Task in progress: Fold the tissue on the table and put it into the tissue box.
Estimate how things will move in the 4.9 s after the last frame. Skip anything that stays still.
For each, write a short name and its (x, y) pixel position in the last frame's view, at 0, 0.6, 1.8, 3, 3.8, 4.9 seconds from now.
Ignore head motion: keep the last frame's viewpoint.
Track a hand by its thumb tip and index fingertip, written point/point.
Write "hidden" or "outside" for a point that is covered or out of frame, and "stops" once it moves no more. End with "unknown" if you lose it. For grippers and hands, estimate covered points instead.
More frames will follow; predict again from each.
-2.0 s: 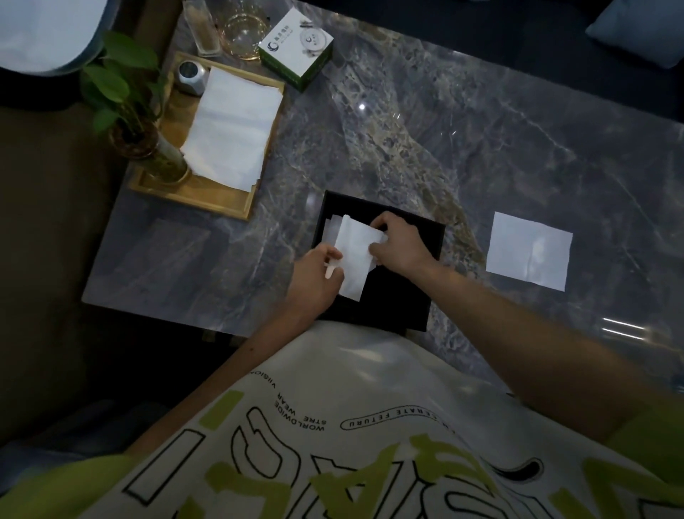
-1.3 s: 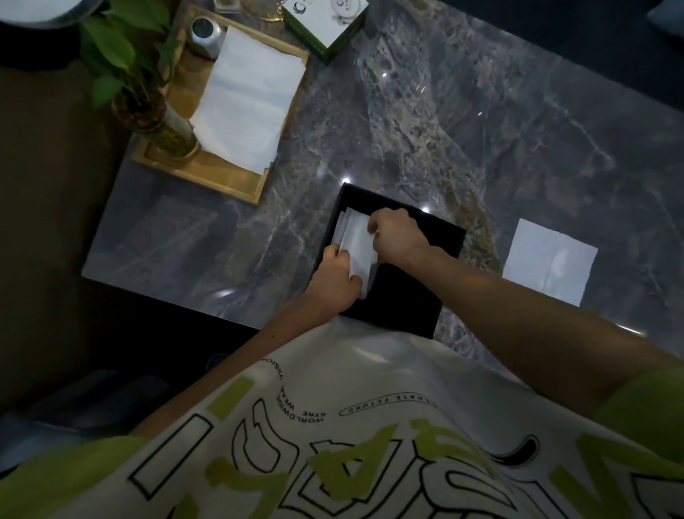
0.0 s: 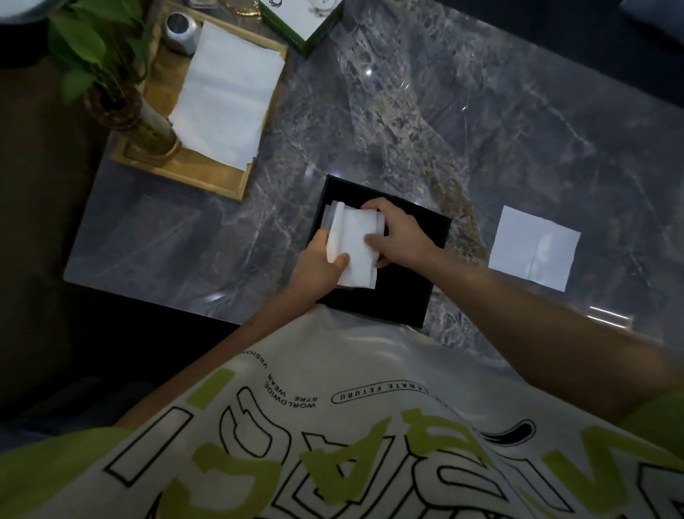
white tissue sheet: (534, 248) (534, 248) (534, 248) (534, 248) (533, 250) (502, 270)
left hand: (346, 252)/(335, 236) (342, 273)/(337, 251) (337, 285)/(330, 259) (517, 255)/(492, 234) (512, 250)/(501, 244) (479, 275)/(490, 257)
right hand: (368, 236)/(364, 209) (370, 236)/(358, 227) (355, 263)/(362, 250) (564, 272)/(581, 249) (555, 266)/(567, 255) (528, 271)/(534, 266)

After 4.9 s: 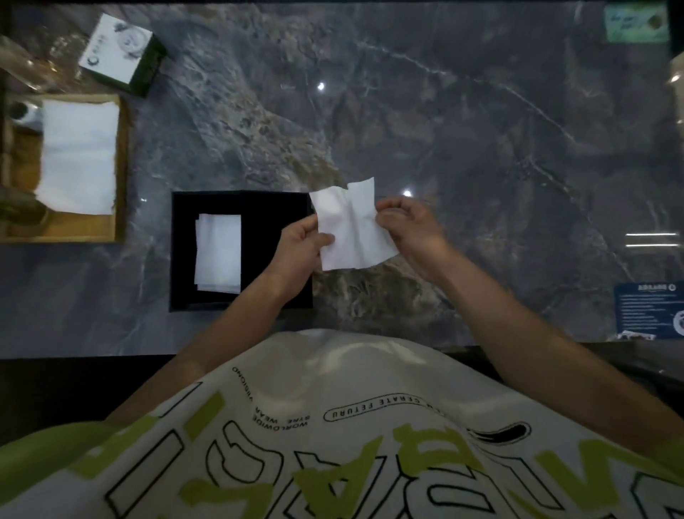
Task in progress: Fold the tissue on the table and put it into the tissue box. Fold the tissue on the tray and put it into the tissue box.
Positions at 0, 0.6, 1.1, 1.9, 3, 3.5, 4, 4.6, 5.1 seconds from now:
white tissue sheet: (352, 226) (271, 245) (233, 256) (213, 249) (216, 240) (228, 244) (228, 266) stops
left hand: (331, 238)/(339, 216) (258, 245)/(267, 236) (207, 258)/(202, 244) (190, 261)/(189, 267) (207, 271)/(214, 253) (205, 282)/(217, 262) (120, 217)/(131, 202) (62, 169)/(41, 147) (58, 157)/(28, 141)
right hand: (375, 218)/(375, 211) (300, 222)/(305, 215) (250, 249)/(252, 235) (226, 253)/(225, 238) (224, 258)/(225, 244) (232, 268)/(242, 256) (181, 208)/(180, 197) (93, 163)/(125, 151) (100, 157)/(105, 154)

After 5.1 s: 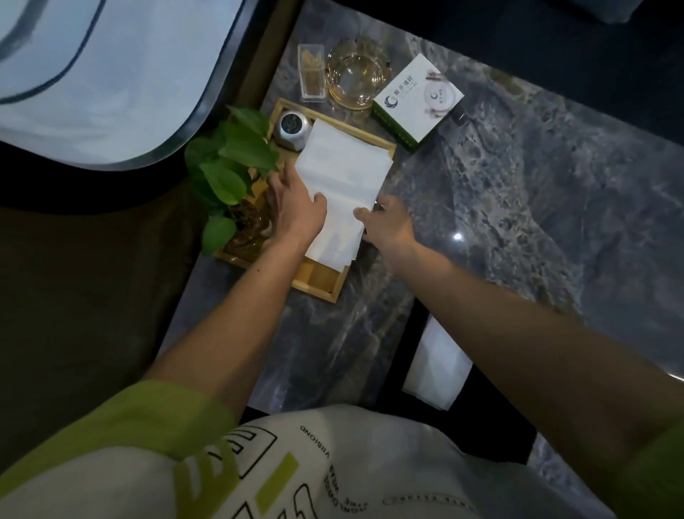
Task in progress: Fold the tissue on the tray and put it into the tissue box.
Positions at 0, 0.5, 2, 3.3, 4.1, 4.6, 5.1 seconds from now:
stack of white tissues: (339, 193) (348, 208) (525, 395) (548, 409) (573, 422) (578, 424) (582, 431)
left hand: (317, 193)/(290, 161) (325, 190)/(303, 182) (497, 389)/(501, 360) (525, 413)/(534, 352) (531, 388)/(557, 342) (522, 372)/(557, 358) (523, 381)/(556, 360)
right hand: (357, 208)/(362, 206) (367, 205)/(369, 202) (564, 406)/(564, 359) (579, 422)/(586, 366) (603, 406)/(650, 453) (621, 415)/(659, 408) (632, 419)/(681, 456)

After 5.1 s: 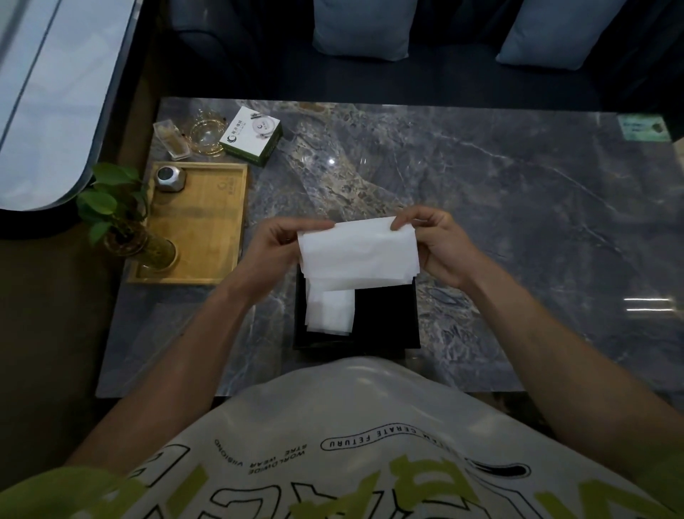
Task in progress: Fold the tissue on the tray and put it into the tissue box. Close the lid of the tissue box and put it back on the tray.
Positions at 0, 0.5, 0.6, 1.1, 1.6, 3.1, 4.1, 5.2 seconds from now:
stack of white tissues: (359, 254) (358, 258) (359, 261) (352, 280) (346, 288) (330, 287) (332, 292) (319, 296)
left hand: (317, 241)/(327, 219) (318, 234)/(329, 241) (325, 249)/(329, 245) (339, 265)/(346, 265) (332, 285)/(327, 285) (326, 310)/(319, 288) (318, 312)/(324, 282) (278, 286)/(296, 293)
right hand: (398, 241)/(395, 232) (401, 227)/(392, 226) (398, 215)/(386, 213) (364, 260)/(358, 241) (346, 289)/(346, 274) (348, 292)/(341, 275) (360, 293)/(356, 264) (394, 275)/(388, 275)

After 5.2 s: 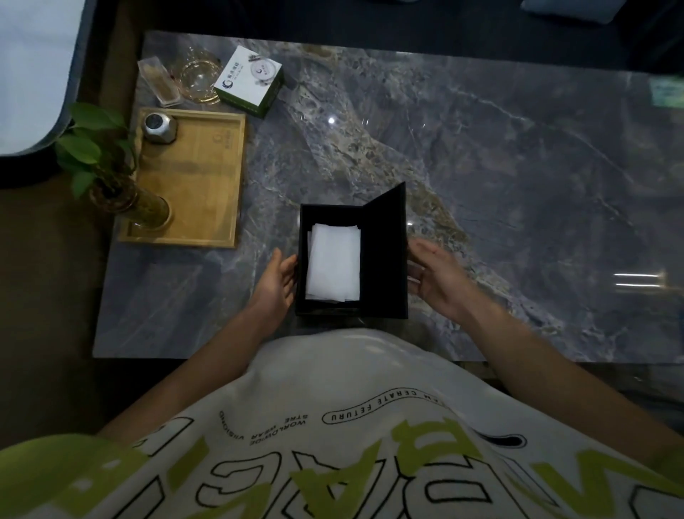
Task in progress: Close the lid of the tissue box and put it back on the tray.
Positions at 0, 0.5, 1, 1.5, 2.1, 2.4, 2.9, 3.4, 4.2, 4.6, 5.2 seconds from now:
black tissue box: (347, 260) (331, 258) (330, 260) (331, 260) (329, 258) (316, 238) (316, 227) (318, 235) (308, 232) (270, 228) (226, 221)
white tissue: hidden hidden hidden hidden hidden hidden hidden hidden (304, 220) (272, 221) (226, 216)
left hand: (279, 250)/(298, 258) (271, 252)/(294, 259) (272, 252)/(292, 261) (277, 251)/(293, 259) (287, 235)/(306, 251) (267, 218)/(294, 236) (263, 200)/(293, 224) (277, 214)/(292, 221) (271, 258)/(270, 213) (238, 258)/(235, 209) (213, 244)/(202, 223)
right hand: (405, 242)/(398, 242) (370, 241)/(356, 243) (357, 253)/(351, 249) (369, 249)/(365, 244) (358, 234)/(347, 247) (363, 216)/(349, 226) (366, 209)/(346, 216) (364, 203)/(344, 209) (326, 219)/(328, 215) (295, 233)/(297, 215) (249, 223)/(249, 202)

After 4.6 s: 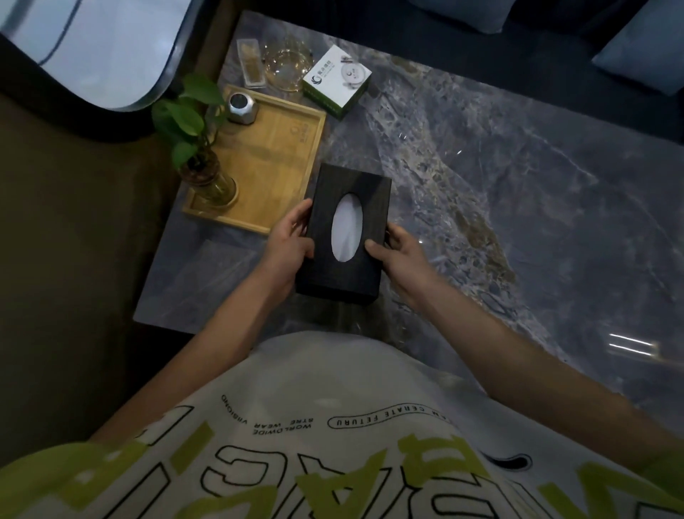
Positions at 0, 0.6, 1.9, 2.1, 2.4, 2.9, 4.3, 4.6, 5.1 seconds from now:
black tissue box: (344, 233) (299, 216) (306, 233) (303, 231) (300, 231) (301, 231) (309, 241) stops
white tissue: (346, 227) (304, 213) (318, 228) (318, 228) (319, 227) (315, 227) (305, 233) (293, 225) (296, 239)
left hand: (308, 257)/(311, 207) (282, 236)/(271, 213) (290, 253)/(275, 228) (291, 253)/(273, 229) (292, 255)/(272, 231) (290, 253)/(272, 228) (291, 260)/(280, 234) stops
right hand: (366, 244)/(369, 225) (321, 223)/(323, 202) (314, 227)/(319, 223) (316, 224)/(321, 225) (317, 219)/(325, 211) (310, 229)/(314, 229) (304, 237)/(290, 231) (290, 245)/(278, 239) (338, 223)/(343, 208)

